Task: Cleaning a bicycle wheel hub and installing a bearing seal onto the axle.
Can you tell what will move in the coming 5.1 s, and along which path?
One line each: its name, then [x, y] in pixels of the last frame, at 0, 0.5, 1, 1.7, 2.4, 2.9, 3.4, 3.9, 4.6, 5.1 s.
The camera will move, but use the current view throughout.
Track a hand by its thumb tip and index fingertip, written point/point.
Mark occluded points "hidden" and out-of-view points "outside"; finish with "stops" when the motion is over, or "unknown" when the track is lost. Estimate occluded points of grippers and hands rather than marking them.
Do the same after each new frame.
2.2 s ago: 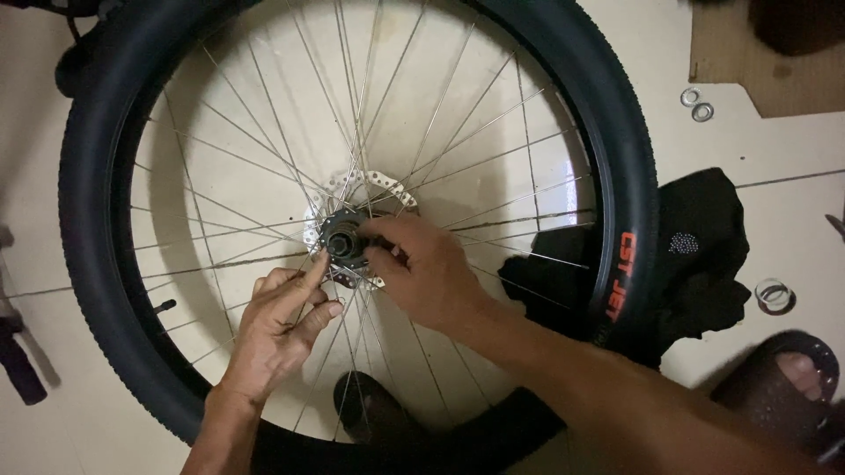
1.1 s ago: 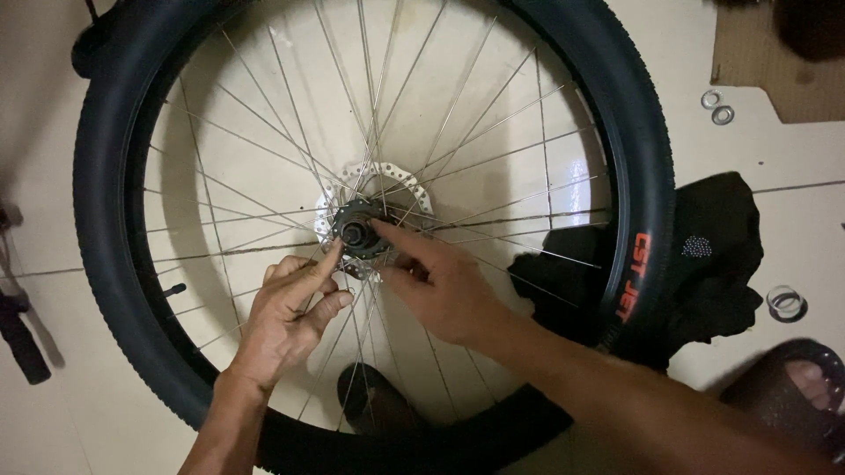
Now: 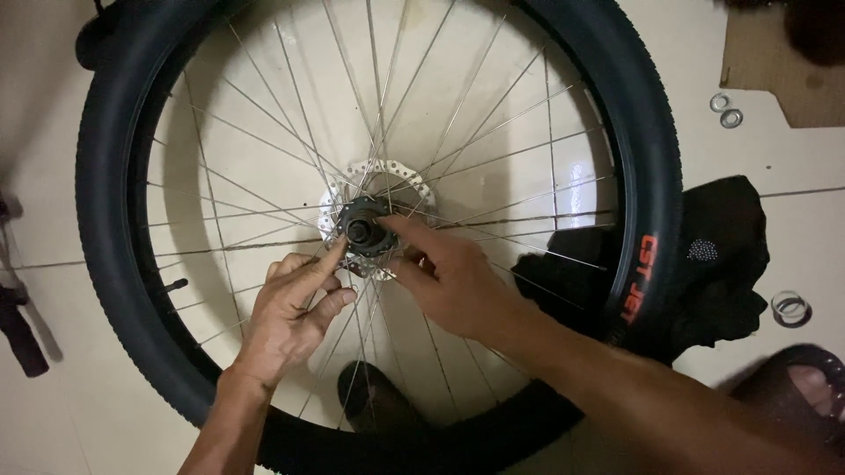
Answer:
thin wire spring ring: [362, 232] [364, 237] [363, 295] [408, 375] [384, 371] [365, 364] [385, 344] [377, 359] [375, 361] [382, 352]
left hand: [351, 298]/[340, 245] [352, 296]/[339, 252] [363, 299]/[345, 269] [403, 392]/[411, 361] [372, 376]/[381, 371] [352, 363]/[359, 361] [377, 352]/[378, 347] [359, 368]/[373, 355] [351, 371]/[367, 376] [366, 369]/[377, 355]
right hand: [395, 262]/[380, 224] [403, 263]/[386, 232] [372, 309]/[372, 287] [416, 401]/[412, 375] [394, 372]/[392, 372] [383, 377]/[382, 366] [395, 356]/[396, 348] [386, 361]/[389, 366] [401, 363]/[394, 350] [396, 343]/[396, 342]

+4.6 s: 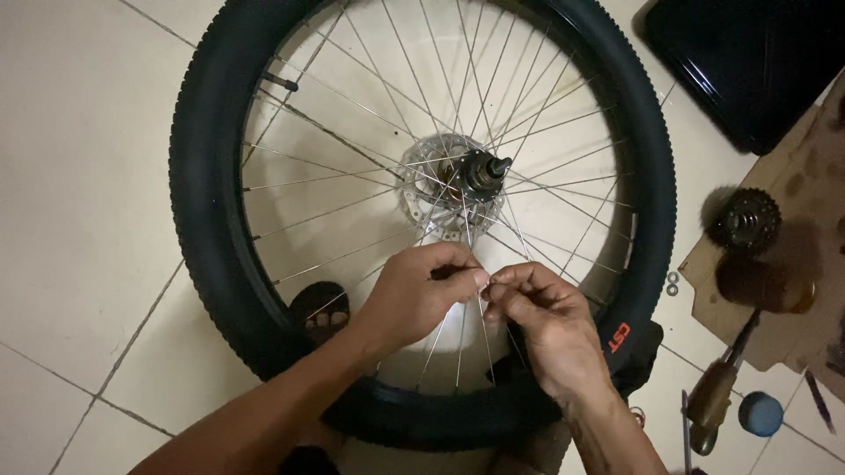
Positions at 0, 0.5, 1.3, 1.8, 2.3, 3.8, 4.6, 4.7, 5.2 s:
left hand: [482, 275]/[480, 288] [485, 281]/[484, 279] [483, 279]/[486, 277] [487, 276]/[492, 272] [483, 275]/[488, 274] [487, 290]/[489, 293] [480, 275]/[478, 278] [479, 276]/[478, 275] [486, 267]/[484, 266]
right hand: [497, 295]/[496, 283] [501, 279]/[500, 279] [505, 280]/[504, 281] [508, 281]/[508, 276] [506, 291]/[505, 281] [513, 286]/[508, 291] [493, 299]/[500, 272] [489, 303]/[498, 269] [500, 292]/[495, 275]

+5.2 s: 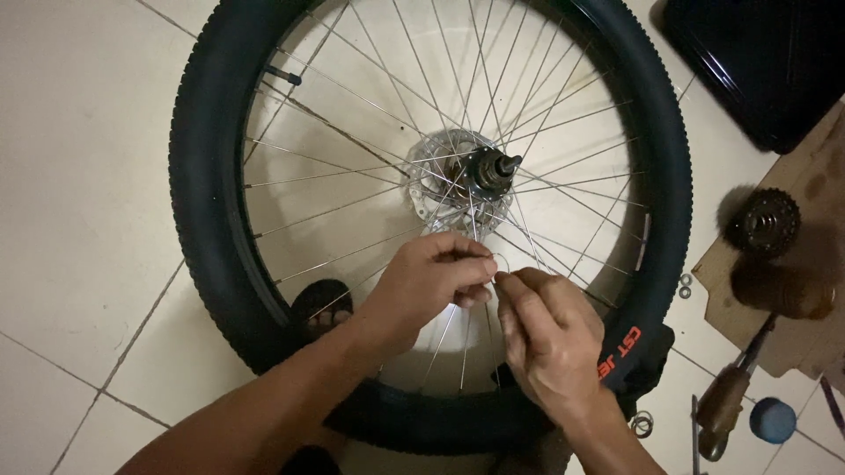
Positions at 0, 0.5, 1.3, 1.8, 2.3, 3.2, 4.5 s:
thin wire spring ring: [498, 265] [522, 228] [516, 231] [519, 192] [511, 187] [516, 184] [521, 179]
left hand: [492, 266]/[490, 266] [513, 245]/[505, 240] [508, 234]/[505, 227] [517, 184]/[510, 190] [501, 185]/[500, 194] [500, 185]/[502, 195] [519, 174]/[508, 177]
right hand: [506, 292]/[502, 275] [525, 247]/[518, 241] [525, 226]/[527, 218] [528, 190]/[541, 171] [514, 190]/[521, 169] [518, 186]/[524, 172] [527, 183]/[525, 179]

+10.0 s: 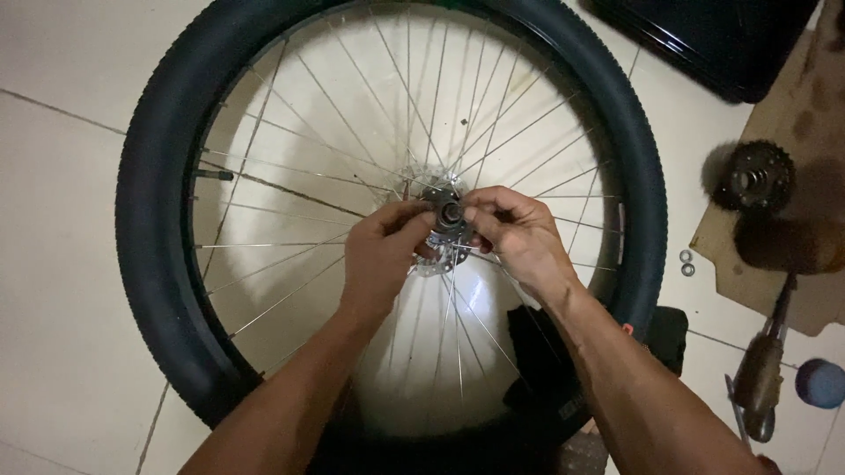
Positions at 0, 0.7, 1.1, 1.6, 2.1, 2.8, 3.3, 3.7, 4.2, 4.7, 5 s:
left hand: [436, 213]/[432, 205] [428, 225]/[432, 209] [424, 221]/[427, 207] [431, 217]/[432, 215] [438, 230]/[439, 228] [424, 219]/[428, 199] [431, 227]/[435, 213] [429, 225]/[436, 207] [432, 228]/[438, 205] [431, 228]/[433, 213] [428, 224]/[432, 216]
right hand: [465, 216]/[461, 206] [454, 234]/[465, 205] [459, 230]/[466, 208] [469, 218]/[468, 219] [470, 216]/[470, 218] [457, 227]/[461, 199] [461, 233]/[466, 207] stops

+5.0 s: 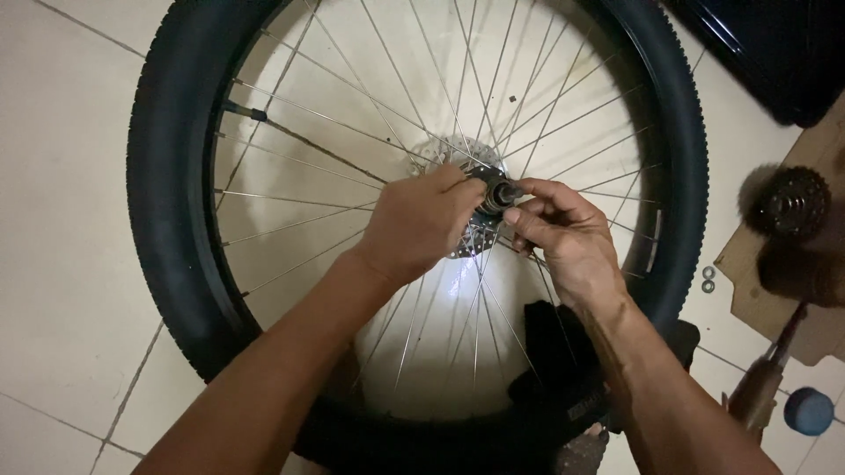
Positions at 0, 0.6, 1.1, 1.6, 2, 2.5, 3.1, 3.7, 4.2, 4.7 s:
left hand: [474, 197]/[479, 188] [472, 202]/[478, 186] [478, 201]/[479, 187] [473, 203]/[481, 189] [474, 212]/[479, 192] [478, 230]/[477, 190] [474, 219]/[477, 183] [471, 228]/[463, 183] [472, 234]/[466, 192] [458, 226]/[460, 194]
right hand: [506, 213]/[515, 187] [506, 213]/[516, 189] [504, 213]/[513, 188] [504, 216]/[513, 189] [503, 219]/[514, 187] [505, 217]/[514, 187] [504, 215]/[513, 184] [529, 68]/[535, 71] [506, 102]/[527, 99] [526, 113]/[531, 83]

